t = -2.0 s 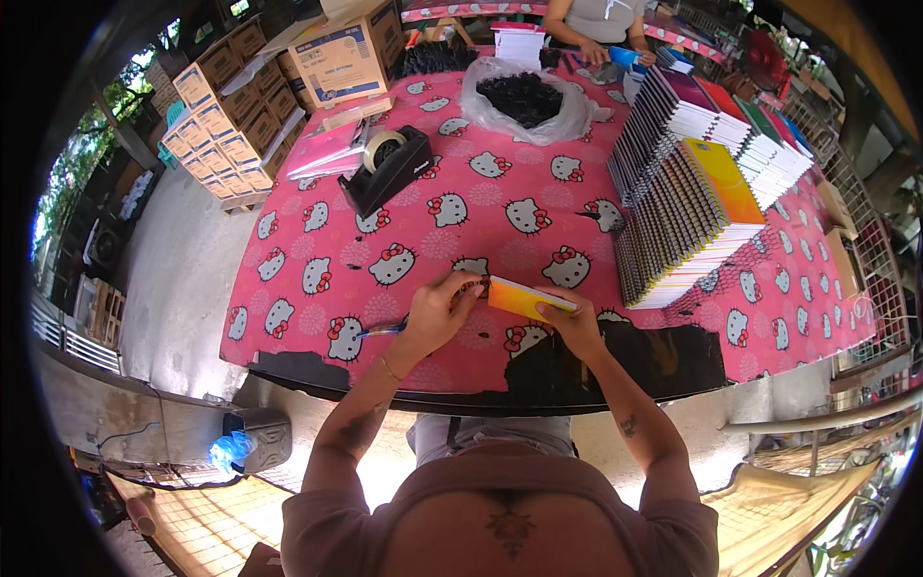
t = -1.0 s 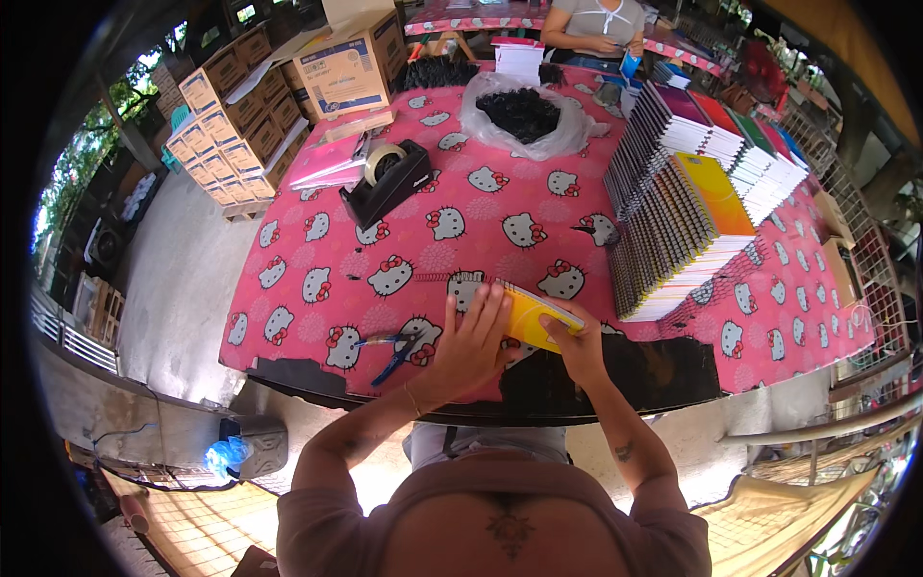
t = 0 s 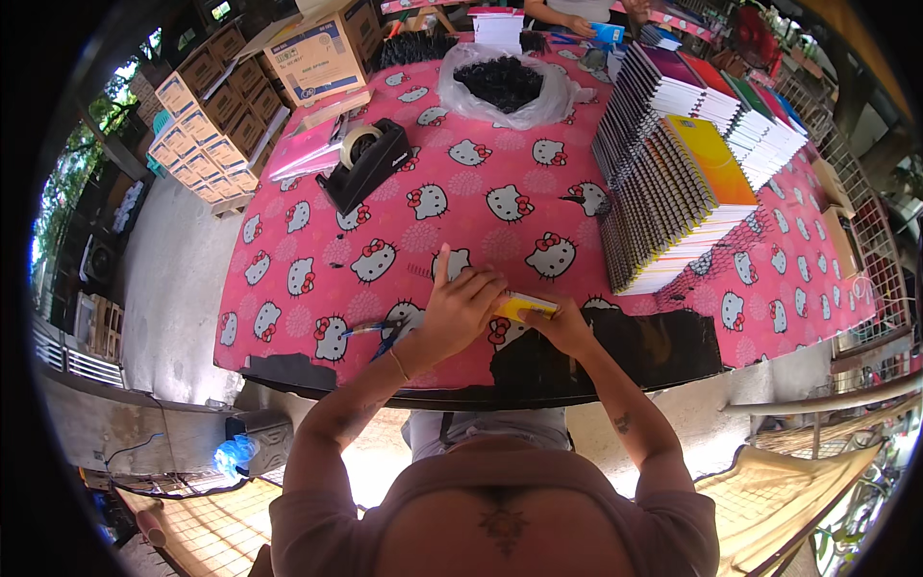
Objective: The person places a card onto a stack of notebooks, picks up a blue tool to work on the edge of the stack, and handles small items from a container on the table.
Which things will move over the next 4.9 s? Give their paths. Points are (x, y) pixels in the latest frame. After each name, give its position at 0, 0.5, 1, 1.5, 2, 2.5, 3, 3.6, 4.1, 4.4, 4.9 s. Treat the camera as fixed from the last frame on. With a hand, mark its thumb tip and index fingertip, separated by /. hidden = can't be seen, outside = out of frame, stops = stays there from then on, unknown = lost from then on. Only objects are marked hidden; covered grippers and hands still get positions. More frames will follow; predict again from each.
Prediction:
yellow-orange spiral notebook: (516, 304) (520, 290) (509, 288) (531, 302) (531, 306) (723, 80) (714, 158) hidden hidden hidden (592, 182)
stack of yellow spiral notebooks: (674, 211) (674, 211) (674, 211) (674, 211) (674, 211) (674, 211) (674, 211) hidden hidden hidden (572, 243)
blue-handled pliers: (381, 333) (381, 333) (381, 333) (381, 333) (381, 333) (381, 333) (381, 333) (381, 333) (381, 333) (370, 322) (354, 305)
left hand: (505, 315)/(500, 271) (529, 325)/(511, 256) (546, 346)/(540, 274) (542, 305)/(543, 290) (535, 310)/(533, 296) (683, 128)/(708, 118) (634, 163)/(642, 133) (504, 309)/(505, 286) (441, 311)/(434, 281) (403, 332)/(386, 306) (360, 295)/(361, 281)
right hand: (522, 315)/(517, 302) (517, 309)/(513, 300) (521, 308)/(519, 299) (556, 308)/(550, 288) (555, 310)/(563, 302) (754, 229)/(797, 196) (749, 214)/(725, 202) unknown

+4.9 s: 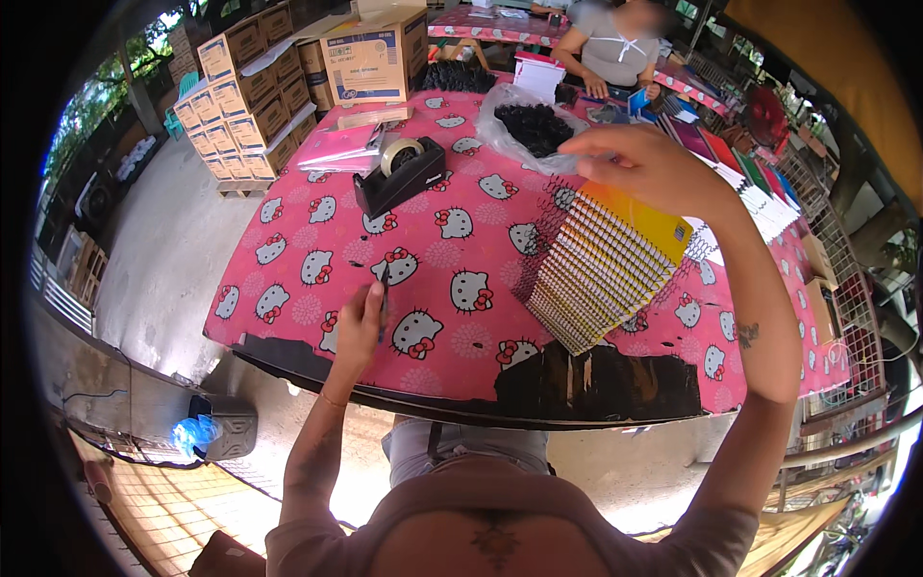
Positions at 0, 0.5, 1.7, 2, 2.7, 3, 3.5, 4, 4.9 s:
blue-handled pliers: (384, 299) (570, 257) (562, 266) (557, 272) (552, 280) (549, 287) (547, 290) (545, 293) (533, 301)
left hand: (387, 292)/(387, 280) (561, 226)/(584, 238) (558, 239)/(574, 253) (562, 250)/(577, 263) (552, 254)/(566, 265) (557, 267)/(569, 278) (554, 273)/(566, 284) (552, 278)/(562, 287) (550, 280)/(560, 285)
right hand: (585, 171)/(572, 151) (562, 188)/(561, 185) (544, 196)/(565, 194) (543, 197)/(560, 188) (545, 218)/(562, 200) (541, 212)/(559, 195) (543, 224)/(557, 206) (534, 222)/(556, 210) (545, 230)/(549, 229)

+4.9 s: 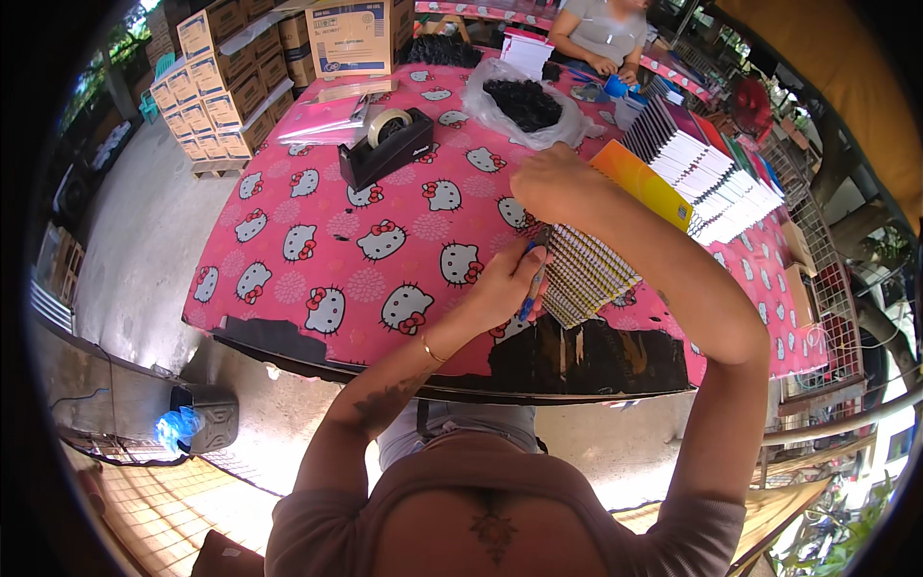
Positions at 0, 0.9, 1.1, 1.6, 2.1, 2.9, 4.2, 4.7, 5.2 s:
blue-handled pliers: (535, 271) (533, 270) (536, 279) (531, 282) (528, 286) (520, 284) (520, 295) stops
left hand: (543, 252)/(551, 258) (537, 251)/(543, 261) (538, 263)/(544, 272) (530, 267)/(537, 280) (529, 271)/(535, 284) (529, 269)/(529, 282) (522, 279)/(524, 294) stops
right hand: (537, 202)/(542, 201) (532, 210)/(529, 209) (531, 210)/(526, 207) (528, 218)/(526, 216) (527, 223)/(520, 218) (520, 229)/(516, 227) (517, 241)/(512, 238) (509, 241)/(506, 239) (518, 251)/(512, 246)

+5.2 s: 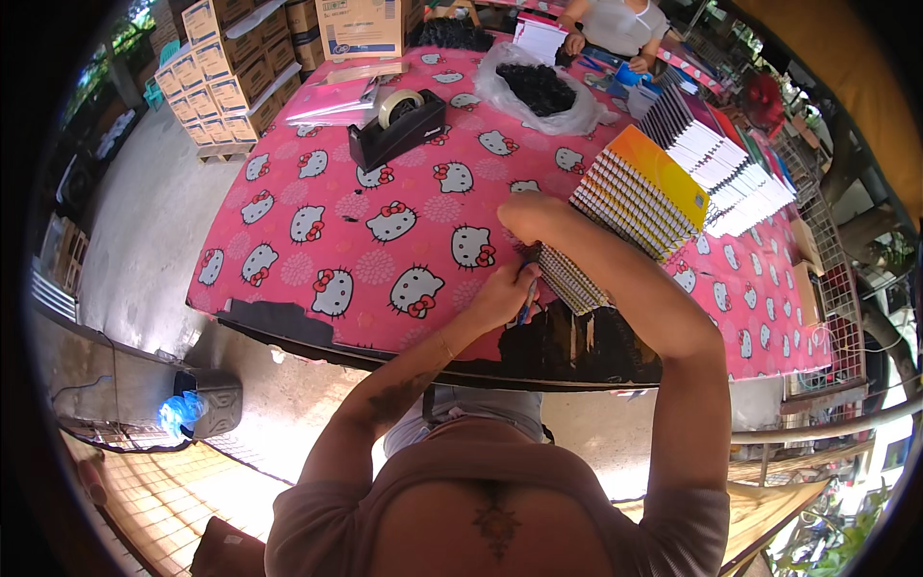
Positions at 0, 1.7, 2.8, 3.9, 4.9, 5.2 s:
blue-handled pliers: (528, 283) (524, 296) (521, 296) (514, 295) (358, 214) (375, 206)
left hand: (535, 267)/(538, 282) (529, 278)/(533, 291) (525, 273)/(528, 286) (522, 271)/(522, 281) (357, 204)/(362, 210) (371, 199)/(377, 203)
right hand: (531, 235)/(525, 230) (522, 243)/(513, 235) (518, 246)/(513, 245) (501, 247)/(500, 247) (533, 94)/(505, 96) (491, 119)/(478, 124)

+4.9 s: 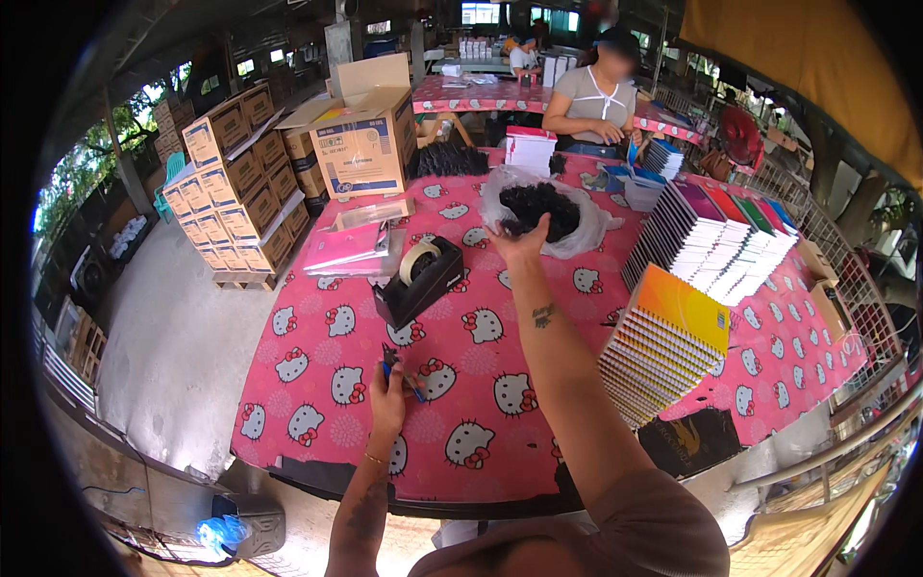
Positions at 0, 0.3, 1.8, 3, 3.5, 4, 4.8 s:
blue-handled pliers: (398, 372) (413, 363) (600, 357) (600, 377) (600, 382) (580, 381) (580, 386)
left hand: (396, 363)/(401, 367) (409, 358)/(414, 359) (610, 361)/(595, 328) (587, 367)/(595, 360) (584, 376)/(594, 374) (584, 384)/(585, 369) (585, 384)/(569, 366)
right hand: (542, 221)/(515, 226) (508, 257)/(496, 262) (643, 334)/(632, 306) (648, 341)/(629, 308) stops

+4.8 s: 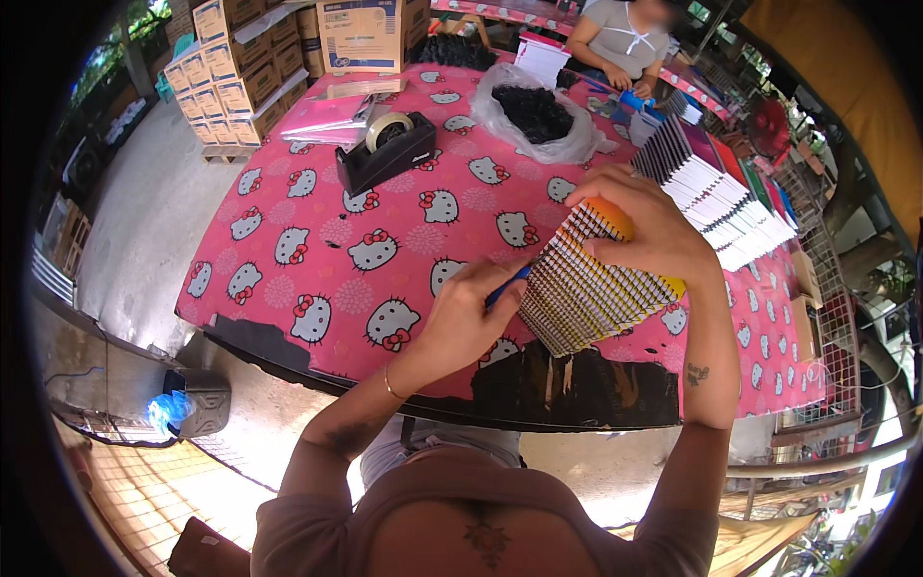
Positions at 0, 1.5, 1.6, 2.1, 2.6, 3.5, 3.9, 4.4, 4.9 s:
blue-handled pliers: (512, 280) (515, 302) (504, 289) (505, 294) (509, 307) (507, 312) (504, 316) stops
left hand: (515, 277)/(506, 257) (508, 285)/(520, 294) (513, 291)/(507, 276) (511, 299)/(507, 279) (501, 288)/(511, 301) (497, 293)/(508, 306) (497, 298)/(508, 307) (497, 300)/(505, 309) (495, 302)/(501, 313)

